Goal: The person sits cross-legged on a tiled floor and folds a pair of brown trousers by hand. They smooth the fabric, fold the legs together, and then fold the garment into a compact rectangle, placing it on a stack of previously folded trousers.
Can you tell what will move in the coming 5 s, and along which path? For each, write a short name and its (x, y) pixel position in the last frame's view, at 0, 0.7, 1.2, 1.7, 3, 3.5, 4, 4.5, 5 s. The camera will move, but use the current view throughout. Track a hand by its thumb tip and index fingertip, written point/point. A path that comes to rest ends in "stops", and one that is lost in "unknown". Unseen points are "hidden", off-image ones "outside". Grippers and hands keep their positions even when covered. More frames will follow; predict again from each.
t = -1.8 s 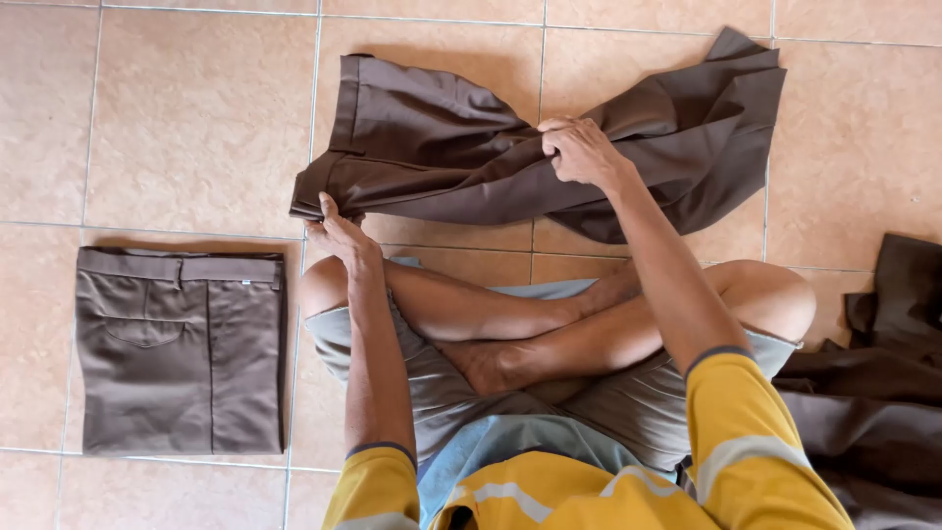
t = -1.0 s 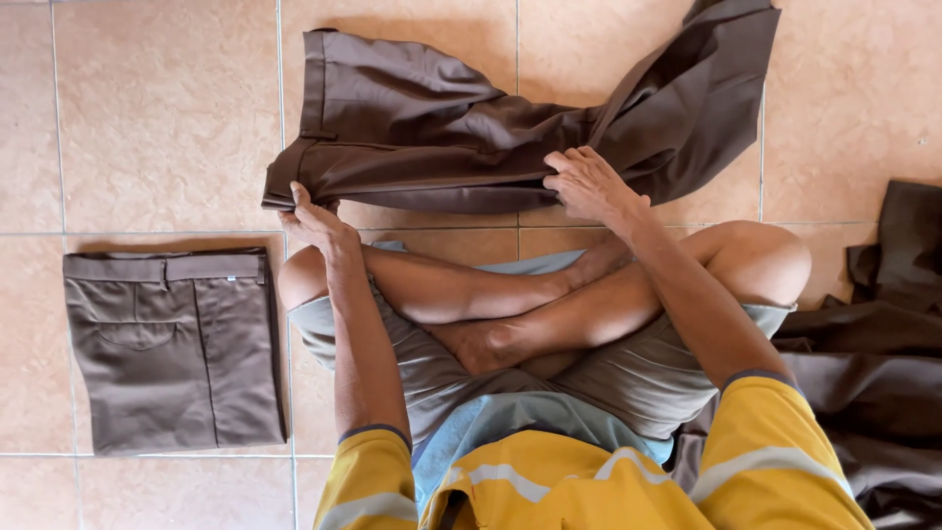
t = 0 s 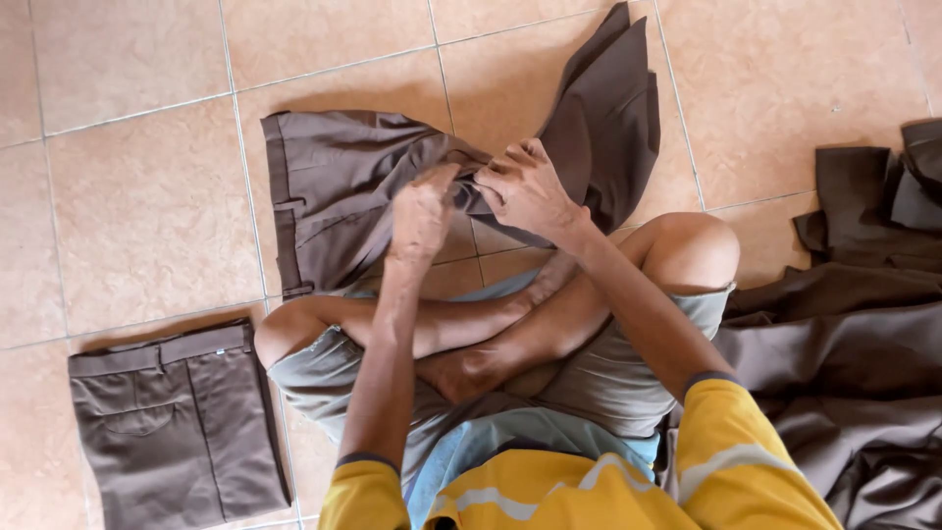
brown trousers: (449, 169) (389, 189) (385, 177) (382, 188) stops
left hand: (452, 185)/(464, 166) (190, 164)/(201, 141) (274, 286)/(279, 270) (364, 249)/(349, 222) (385, 241)/(351, 214) stops
right hand: (482, 181)/(491, 187) (542, 152)/(551, 131) (566, 178)/(566, 176) (556, 161)/(570, 186) (564, 164)/(576, 158) (542, 164)/(558, 140) (536, 162)/(583, 139) (571, 145)/(583, 147) (577, 131)/(596, 147)

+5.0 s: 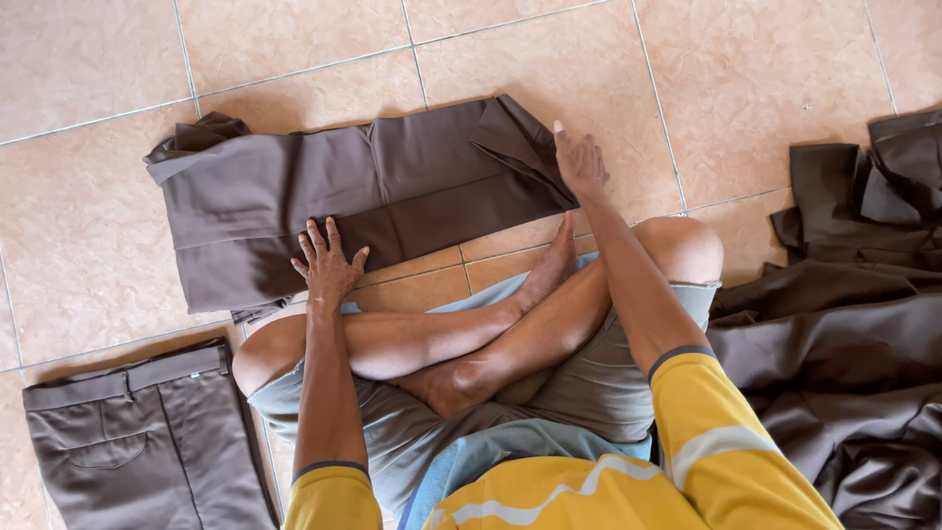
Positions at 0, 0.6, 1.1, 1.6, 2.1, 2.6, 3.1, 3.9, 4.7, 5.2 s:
brown trousers: (353, 196) (354, 195) (355, 197) (358, 196) (362, 192) (362, 196) (299, 214) (351, 190) (445, 164) (369, 185)
left hand: (368, 248)/(329, 220) (368, 248)/(331, 221) (368, 249)/(331, 221) (369, 247)/(330, 220) (359, 239)/(327, 213) (427, 266)/(415, 234) (467, 269)/(455, 242) (478, 277)/(472, 254) (440, 233)/(416, 202) (355, 266)/(335, 220)
right hand: (561, 128)/(579, 143) (572, 137)/(586, 100) (534, 167)/(544, 153) (556, 167)/(568, 169) (568, 159)/(575, 161) (574, 146)/(584, 141) (322, 137)/(326, 138) (515, 154)/(525, 147) (514, 204)/(537, 176) (478, 192)/(481, 187)

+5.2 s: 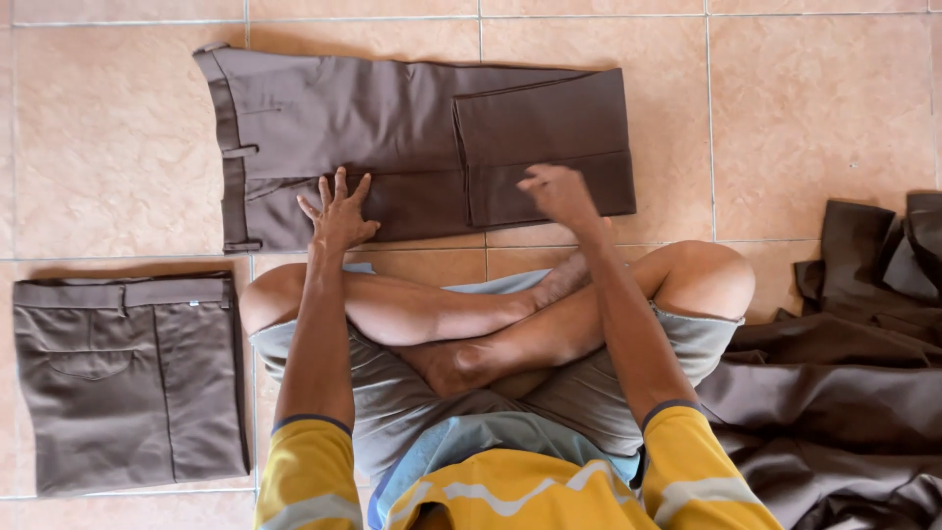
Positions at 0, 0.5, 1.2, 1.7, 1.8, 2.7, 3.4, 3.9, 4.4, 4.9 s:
brown trousers: (412, 147) (410, 145) (414, 147) (410, 144) (409, 145) (407, 161) (451, 157) stops
left hand: (378, 227)/(367, 177) (469, 174)/(458, 171) (455, 178)/(452, 179) (447, 177)/(445, 180) (449, 180)/(442, 175) (485, 226)/(497, 213) (487, 251)/(491, 252) (383, 182)/(376, 187) (366, 183)/(365, 192) (366, 184)/(341, 174)
right hand: (521, 177)/(523, 173) (612, 160)/(633, 165) (616, 162)/(627, 165) (608, 156)/(624, 163) (609, 157)/(622, 163) (383, 116)/(381, 117) (549, 176)/(565, 176) (566, 164)/(577, 175) (550, 164)/(561, 177) (544, 169)/(579, 161)

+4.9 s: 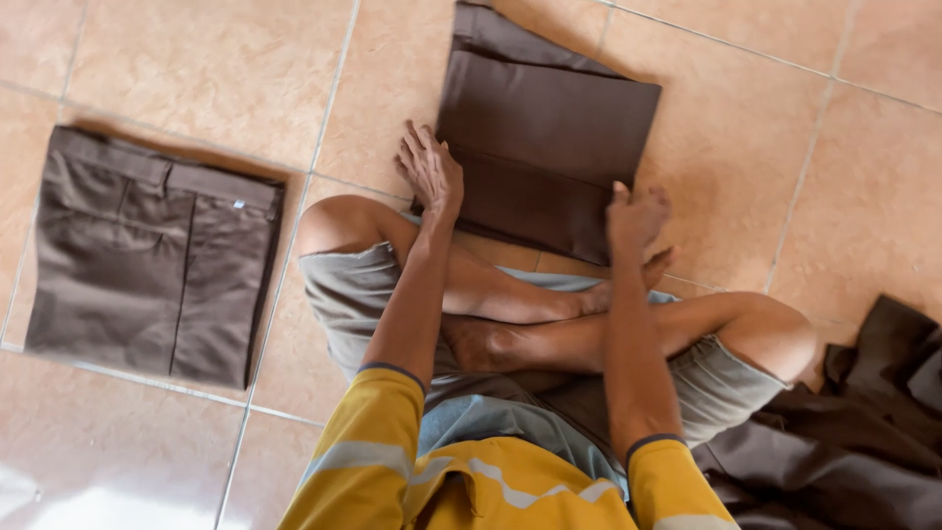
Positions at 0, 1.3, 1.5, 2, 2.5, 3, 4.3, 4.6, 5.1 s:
brown trousers: (540, 140) (536, 144) (537, 144) (529, 132) (529, 143) (475, 83) (537, 114) (537, 115) (550, 120)
left hand: (443, 144)/(422, 126) (492, 153)/(475, 120) (494, 153)/(473, 119) (446, 141)/(418, 114) (460, 136)/(438, 114) (562, 42)/(597, 4) (508, 213)/(512, 198) (501, 206)/(506, 194) (438, 151)/(419, 146)
right hand: (619, 184)/(655, 186) (578, 115)/(605, 88) (625, 116)/(656, 94) (541, 189)/(573, 157) (592, 161)/(614, 151) (572, 39)/(528, 18) (590, 185)/(603, 191) (602, 190)/(607, 196) (603, 185)/(624, 171)

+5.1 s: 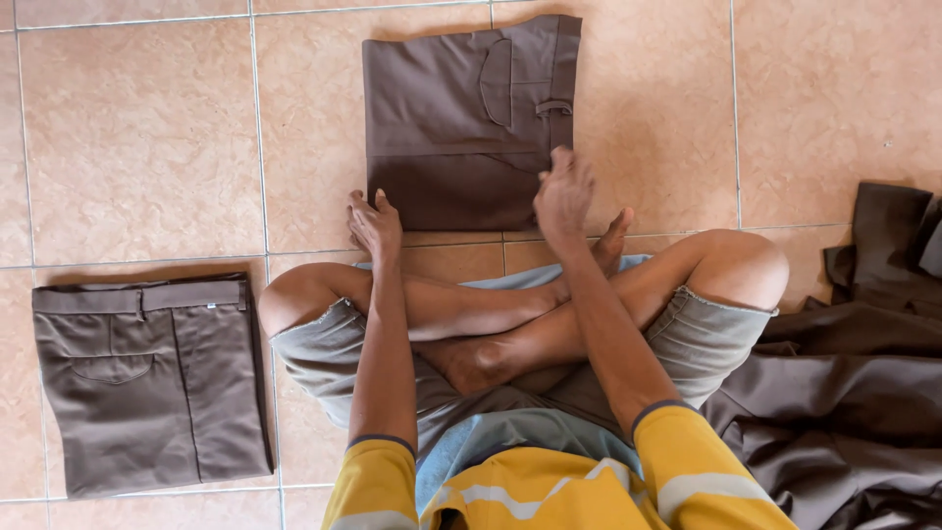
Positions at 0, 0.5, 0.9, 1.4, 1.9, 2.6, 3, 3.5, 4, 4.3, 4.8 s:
brown trousers: (471, 130) (486, 141) (474, 142) (470, 139) (480, 144) (448, 138) (442, 146) (442, 141) (445, 139) (458, 151) (478, 142)
left hand: (379, 193)/(361, 194) (446, 214)/(423, 228) (399, 188)/(389, 209) (356, 129)/(359, 137) (365, 136)/(365, 141) (366, 207)/(334, 178) (450, 213)/(394, 171) (453, 209)/(395, 166) (453, 206)/(395, 162) (429, 188)/(373, 160) (439, 187)/(384, 152)
right hand: (543, 173)/(556, 153) (522, 205)/(527, 163) (467, 269)/(445, 257) (483, 284)/(476, 286) (489, 289)/(483, 289) (509, 241)/(502, 240) (533, 174)/(551, 173) (454, 186)/(467, 145) (525, 158)/(563, 141) (538, 173)/(566, 166) (556, 162)/(597, 136)

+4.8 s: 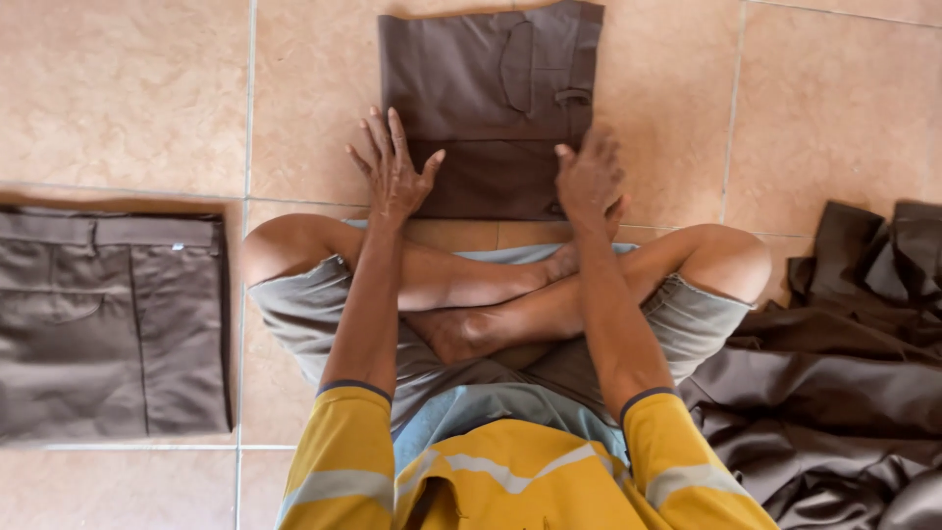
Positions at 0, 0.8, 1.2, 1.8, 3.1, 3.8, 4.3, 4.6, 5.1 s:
brown trousers: (489, 113) (488, 120) (485, 123) (481, 121) (487, 120) (488, 122) (486, 123) (486, 124) (475, 126)
left hand: (444, 154)/(391, 110) (392, 144)/(373, 130) (437, 156)/(402, 118) (396, 146)/(371, 138) (413, 136)/(385, 110) (415, 142)/(365, 121) (410, 137)/(368, 116) (404, 131)/(369, 122) (385, 134)/(367, 123)
right hand: (561, 146)/(605, 125) (574, 163)/(606, 145) (523, 164)/(554, 131) (557, 151)/(580, 134) (537, 145)/(572, 122) (556, 138)/(597, 138) (555, 139)/(583, 145) (552, 137)/(583, 143) (554, 112)/(565, 96)

